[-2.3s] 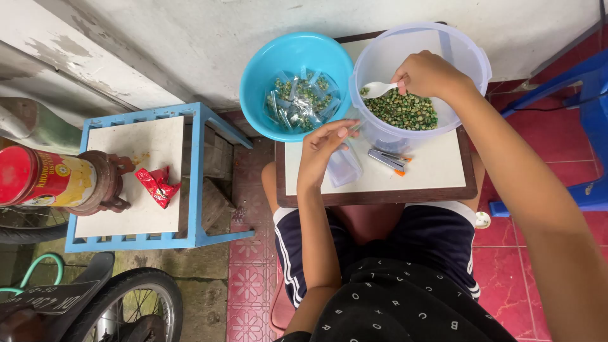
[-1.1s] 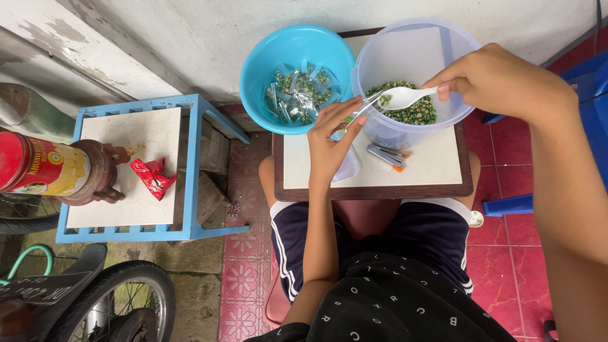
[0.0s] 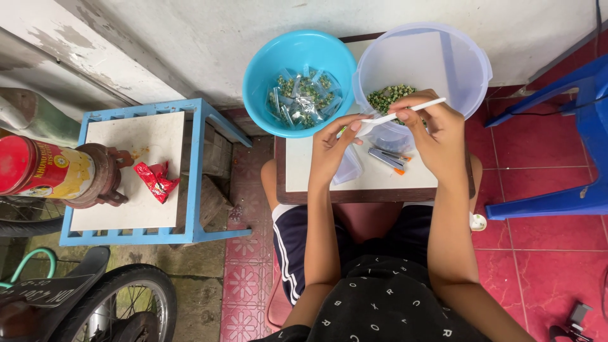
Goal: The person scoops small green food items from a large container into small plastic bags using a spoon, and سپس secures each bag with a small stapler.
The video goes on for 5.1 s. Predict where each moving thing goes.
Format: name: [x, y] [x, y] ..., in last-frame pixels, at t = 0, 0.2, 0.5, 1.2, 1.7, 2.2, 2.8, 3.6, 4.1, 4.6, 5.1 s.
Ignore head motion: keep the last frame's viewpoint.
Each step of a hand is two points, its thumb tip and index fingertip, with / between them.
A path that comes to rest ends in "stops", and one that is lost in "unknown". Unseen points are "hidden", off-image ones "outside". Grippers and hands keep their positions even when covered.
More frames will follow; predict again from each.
white plastic spoon: [397, 115] [398, 111] [392, 109] [408, 123] [420, 124] [413, 126] [413, 124] [418, 124] [420, 119] [426, 117] [416, 121]
small clear plastic bag: [366, 128] [369, 130] [367, 127] [365, 120] [373, 123] [375, 126] [379, 124] [379, 120] [374, 117] [371, 110] [366, 113]
left hand: [359, 123]/[365, 116] [368, 122]/[374, 114] [359, 121]/[365, 112] [355, 121]/[354, 107] [360, 126]/[361, 114] [367, 127]/[368, 113] [369, 127]/[370, 114] [373, 129]/[371, 113] [359, 121]/[339, 88] [351, 118]/[356, 102] [345, 115]/[353, 98]
right hand: [399, 107]/[394, 107] [400, 99]/[384, 110] [390, 102]/[379, 113] [420, 128]/[405, 129] [437, 126]/[420, 122] [426, 125]/[413, 123] [422, 122]/[410, 121] [435, 122]/[418, 122] [437, 113]/[428, 111] [446, 114]/[437, 110] [429, 118]/[423, 115]

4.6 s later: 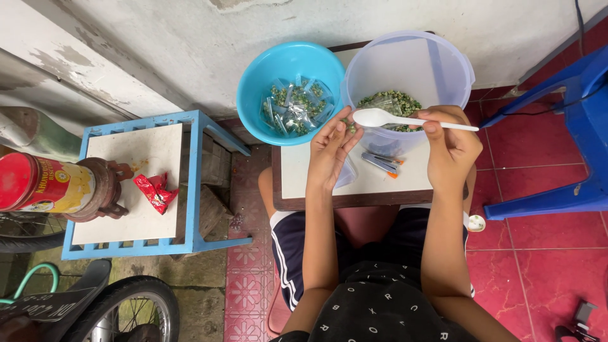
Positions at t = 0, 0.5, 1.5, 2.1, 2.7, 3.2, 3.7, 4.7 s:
white plastic spoon: [411, 122] [402, 126] [403, 128] [435, 59] [383, 113] [380, 115] [394, 92] [406, 69]
small clear plastic bag: [361, 117] [356, 119] [356, 122] [339, 123] [342, 117] [340, 117] [335, 119] [348, 114]
left hand: [342, 125]/[347, 109] [335, 122]/[342, 106] [348, 128]/[347, 117] [334, 127]/[333, 114] [339, 125]/[340, 112] [337, 125]/[337, 112] [333, 126]/[331, 113] [344, 128]/[339, 118]
right hand: [430, 119]/[422, 115] [414, 123]/[409, 121] [413, 126]/[408, 125] [442, 45]/[446, 41] [387, 116]/[385, 119] [390, 107]/[377, 105] [399, 76]/[397, 76] [421, 46]/[421, 41]

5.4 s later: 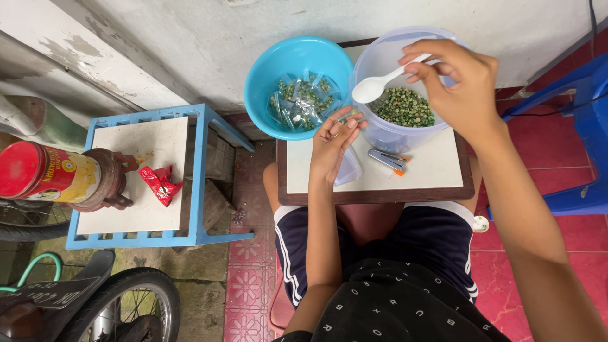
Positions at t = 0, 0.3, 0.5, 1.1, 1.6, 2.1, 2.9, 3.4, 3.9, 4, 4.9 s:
white plastic spoon: [394, 74] [387, 93] [394, 86] [432, 37] [390, 97] [398, 111] [394, 114] [402, 87] [407, 68] [411, 62] [414, 53]
small clear plastic bag: [351, 114] [353, 118] [354, 117] [345, 118] [343, 119] [351, 115] [357, 114] [351, 114] [343, 106] [342, 106] [350, 111]
left hand: [354, 123]/[352, 108] [355, 127]/[353, 107] [358, 127]/[356, 107] [336, 122]/[337, 115] [343, 125]/[346, 119] [356, 130]/[350, 110] [361, 128]/[359, 111] [353, 126]/[354, 112] [345, 124]/[343, 107] [344, 124]/[344, 113] [347, 125]/[345, 113]
right hand: [413, 60]/[408, 56] [401, 80]/[390, 73] [415, 71]/[401, 70] [449, 23]/outside [388, 96]/[393, 91] [398, 112]/[399, 108] [393, 110]/[394, 101] [408, 72]/[407, 57] [422, 50]/[434, 29] [425, 45]/[441, 24] [431, 34]/[457, 8]

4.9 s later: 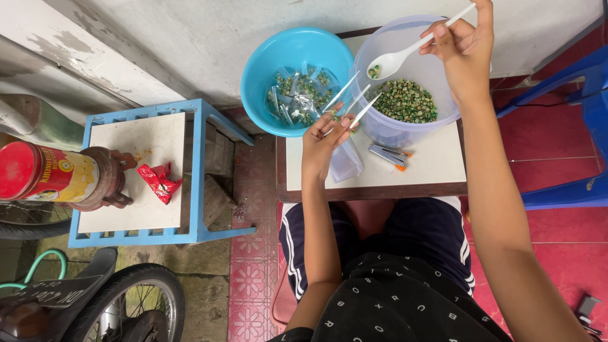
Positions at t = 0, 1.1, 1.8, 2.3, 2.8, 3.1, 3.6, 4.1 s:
white plastic spoon: [417, 46] [437, 31] [396, 106] [404, 121] [407, 116] stops
small clear plastic bag: [350, 106] [349, 111] [363, 111] [357, 107] [359, 114] [360, 113] [387, 118] [388, 123]
left hand: [347, 122]/[345, 108] [334, 110]/[347, 103] [351, 120]/[353, 117] [348, 116]/[350, 109] [369, 123]/[364, 112] [369, 125]/[363, 116] [388, 128]/[388, 121] [384, 126]/[386, 118]
right hand: [435, 24]/outside [463, 15]/outside [392, 97]/[392, 93] [423, 121]/[412, 117] [396, 74]/[391, 69] [385, 110]/[383, 80] [392, 120]/[396, 115] [391, 125]/[403, 107]

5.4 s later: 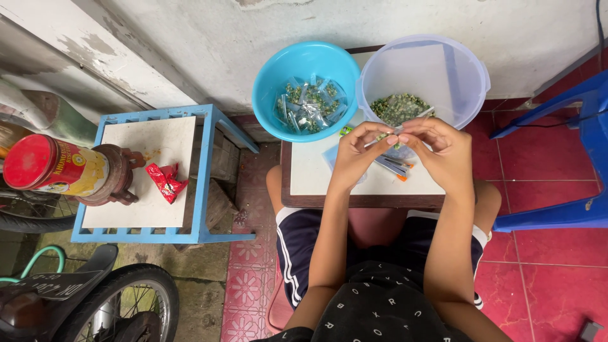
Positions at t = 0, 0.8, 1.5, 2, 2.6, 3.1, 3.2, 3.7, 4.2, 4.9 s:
small clear plastic bag: [395, 131] [396, 143] [394, 143] [398, 143] stops
left hand: [394, 139]/[391, 128] [379, 133]/[377, 125] [375, 138]/[379, 123] [390, 147]/[385, 125] [390, 138]/[383, 121] [385, 138]/[385, 130] [386, 138]/[387, 131] [383, 139]/[385, 138] [388, 141]/[396, 135] [387, 141]/[377, 108]
right hand: [399, 134]/[404, 125] [418, 130]/[419, 122] [422, 136]/[411, 133] [410, 142]/[413, 132] [410, 147]/[414, 125] [418, 141]/[420, 137] [417, 141]/[419, 139] [418, 142]/[414, 141] [412, 139]/[416, 127] [416, 135]/[420, 130]

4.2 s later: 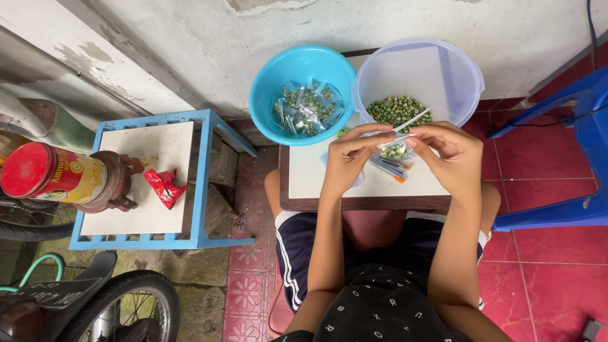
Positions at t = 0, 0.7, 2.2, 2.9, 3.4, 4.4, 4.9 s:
small clear plastic bag: [396, 146] [396, 146] [370, 136] [372, 136] [354, 131] [374, 157] [370, 156]
small metal stapler with orange tips: [389, 168] [389, 168] [389, 168] [387, 166] [383, 174] [423, 145] [411, 135]
left hand: [385, 142]/[393, 136] [384, 143]/[373, 110] [367, 132]/[366, 127] [368, 131]/[365, 127] [348, 127]/[346, 122] [374, 155]/[373, 147] [376, 151]/[378, 148]
right hand: [409, 140]/[412, 128] [413, 136]/[417, 131] [391, 187]/[419, 173] [396, 186]/[402, 165] [395, 190]/[397, 179] [404, 163]/[411, 132] [401, 158]/[415, 116]

